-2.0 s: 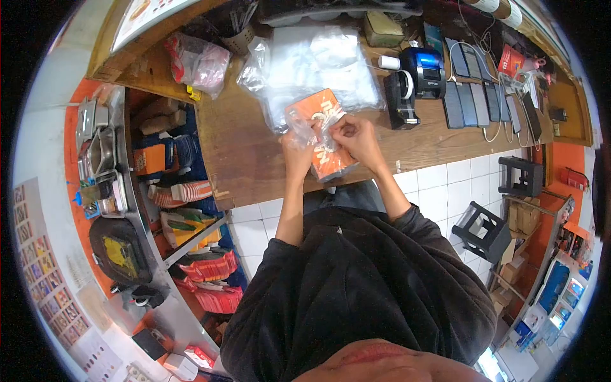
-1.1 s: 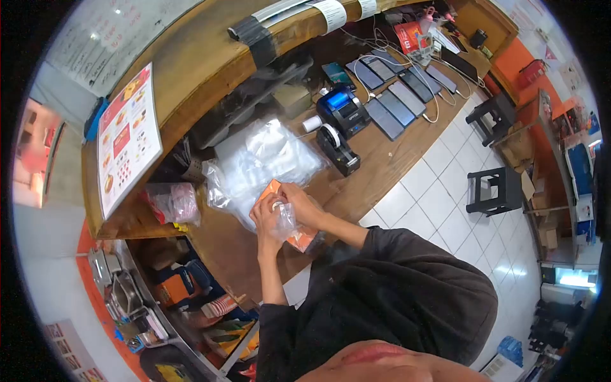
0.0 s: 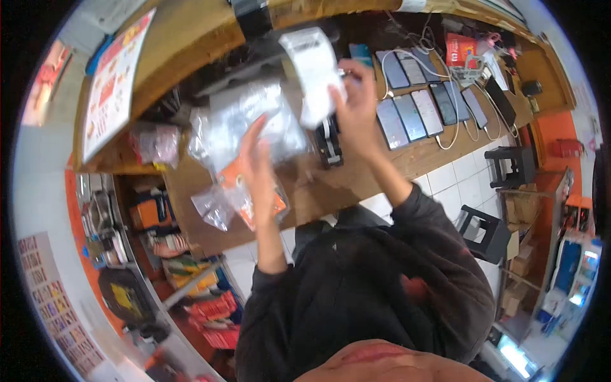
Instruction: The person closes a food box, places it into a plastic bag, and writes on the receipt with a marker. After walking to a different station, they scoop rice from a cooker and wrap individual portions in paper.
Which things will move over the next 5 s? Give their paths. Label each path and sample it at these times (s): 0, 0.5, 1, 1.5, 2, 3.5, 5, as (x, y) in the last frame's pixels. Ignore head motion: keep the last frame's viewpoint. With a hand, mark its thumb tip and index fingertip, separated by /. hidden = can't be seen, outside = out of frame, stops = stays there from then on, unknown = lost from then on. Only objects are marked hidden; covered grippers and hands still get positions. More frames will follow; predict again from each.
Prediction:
white paper receipt: (314, 74) (331, 200) (330, 188) (322, 191) (265, 208) stops
plastic packet with red and blue print: (156, 144) (156, 144) (156, 144) (156, 144) (156, 144) (156, 144) (196, 148)
left hand: (265, 141)/(260, 126) (336, 191)/(335, 184) (336, 180)/(338, 177) (304, 191)/(303, 188) (249, 218)/(242, 216) (232, 216)/(235, 211) (208, 161)/(198, 154)
right hand: (333, 88)/(346, 63) (333, 151)/(334, 154) (344, 198)/(343, 201) (335, 195)/(330, 182) (278, 196)/(278, 183) (291, 178)/(287, 173) (267, 172)/(263, 170)

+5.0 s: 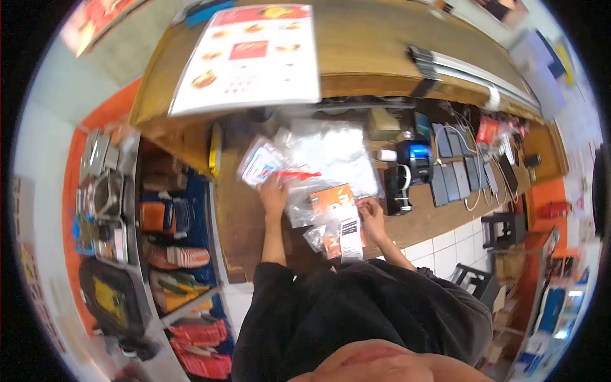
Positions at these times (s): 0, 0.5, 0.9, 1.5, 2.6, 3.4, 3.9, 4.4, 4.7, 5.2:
plastic packet with red and blue print: (267, 164) (267, 164) (265, 152) (390, 148) hidden hidden hidden hidden hidden hidden
left hand: (286, 182)/(277, 172) (284, 177)/(275, 167) (281, 165)/(264, 156) (398, 212)/(388, 210) (445, 309)/(445, 306) (473, 376)/(473, 372) outside outside outside unknown
right hand: (360, 207)/(358, 205) (394, 223)/(393, 222) (431, 232)/(430, 231) (446, 181)/(457, 168) (455, 381)/(455, 380) outside outside outside outside outside

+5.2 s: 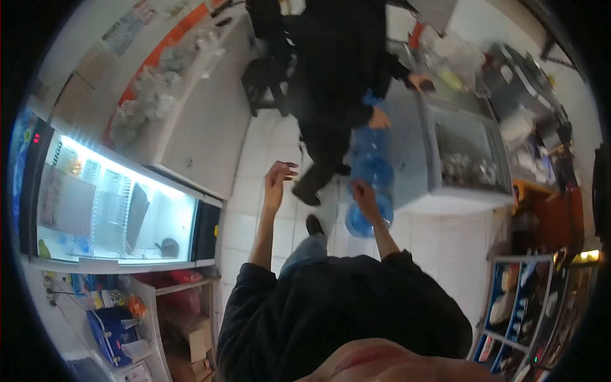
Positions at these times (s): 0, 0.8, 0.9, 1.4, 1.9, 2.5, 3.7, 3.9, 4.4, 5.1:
left hand: (286, 167)/(292, 171) (248, 118)/(250, 120) (239, 120)/(240, 123) (242, 102)/(244, 105) (256, 77)/(254, 80) (248, 50)/(250, 50) (300, 380)/outside outside unknown
right hand: (356, 188)/(354, 187) (273, 57)/(271, 59) (275, 35)/(272, 37) outside outside outside outside outside outside unknown

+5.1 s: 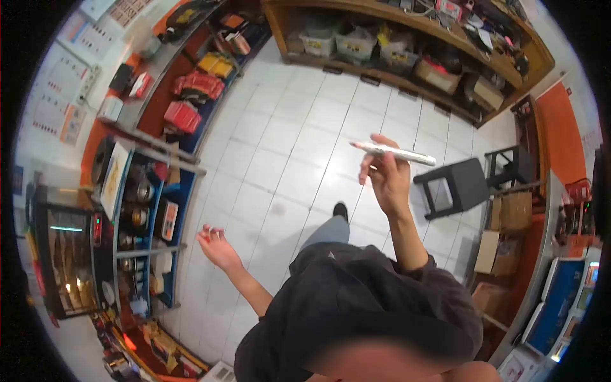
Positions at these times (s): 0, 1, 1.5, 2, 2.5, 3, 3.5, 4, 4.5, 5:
white marker with red tip: (393, 153) outside outside outside outside outside outside outside outside outside
red marker cap: (209, 231) outside outside outside outside outside outside outside outside hidden
left hand: (197, 236)/(207, 236) outside outside outside outside outside outside outside outside outside
right hand: (390, 156)/(374, 140) outside outside outside outside outside outside outside outside outside

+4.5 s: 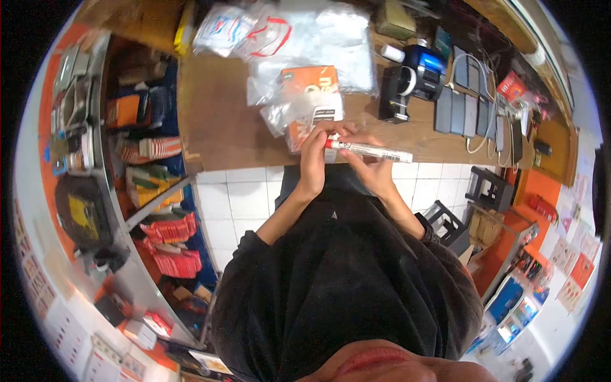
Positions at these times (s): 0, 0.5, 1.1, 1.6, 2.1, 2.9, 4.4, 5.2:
orange food box in a clear plastic bag: (311, 103) (308, 106) (478, 122) hidden hidden hidden hidden hidden
white paper receipt: (326, 116) (326, 116) (456, 162) hidden hidden hidden hidden hidden
white marker with red tip: (370, 151) (414, 20) hidden hidden hidden hidden hidden hidden
empty clear plastic bag: hidden hidden hidden hidden hidden (305, 45) (414, 130) (410, 167)
left hand: (324, 131)/(344, 126) (288, 103)/(271, 98) (557, 168)/(563, 130) (477, 66)/(464, 60) (396, 47)/(392, 49) (302, 72)/(309, 81) (351, 129)/(352, 119) (412, 169)/(406, 158)
right hand: (341, 149)/(345, 138) (404, 19)/(408, 23) (528, 122)/(531, 108) unknown

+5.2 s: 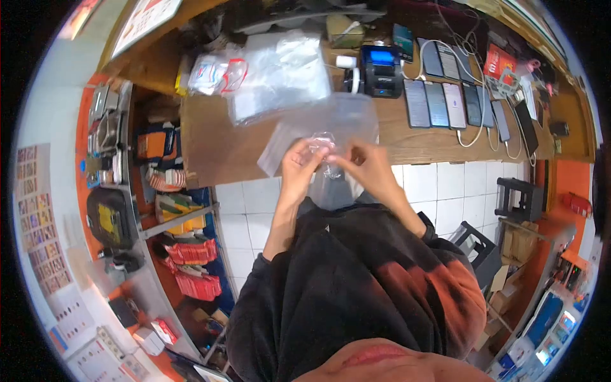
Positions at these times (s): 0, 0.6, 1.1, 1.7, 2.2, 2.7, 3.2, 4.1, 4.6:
empty clear plastic bag: (323, 148) (252, 196) (205, 212) (266, 227) (221, 235) (240, 158) (253, 146) (251, 156) hidden
left hand: (328, 151)/(325, 142) (220, 202)/(222, 206) (182, 224)/(181, 219) (245, 256)/(243, 255) (179, 238)/(189, 247) (180, 166)/(191, 153) (216, 155)/(221, 155) (214, 174)/(207, 157) (161, 325)/(160, 328)
right hand: (328, 164)/(347, 162) (263, 187)/(260, 185) (229, 199)/(217, 182) (297, 222)/(292, 217) (269, 205)/(265, 212) (303, 139)/(302, 142) (277, 148)/(256, 126) (295, 142)/(272, 125) (138, 294)/(136, 294)

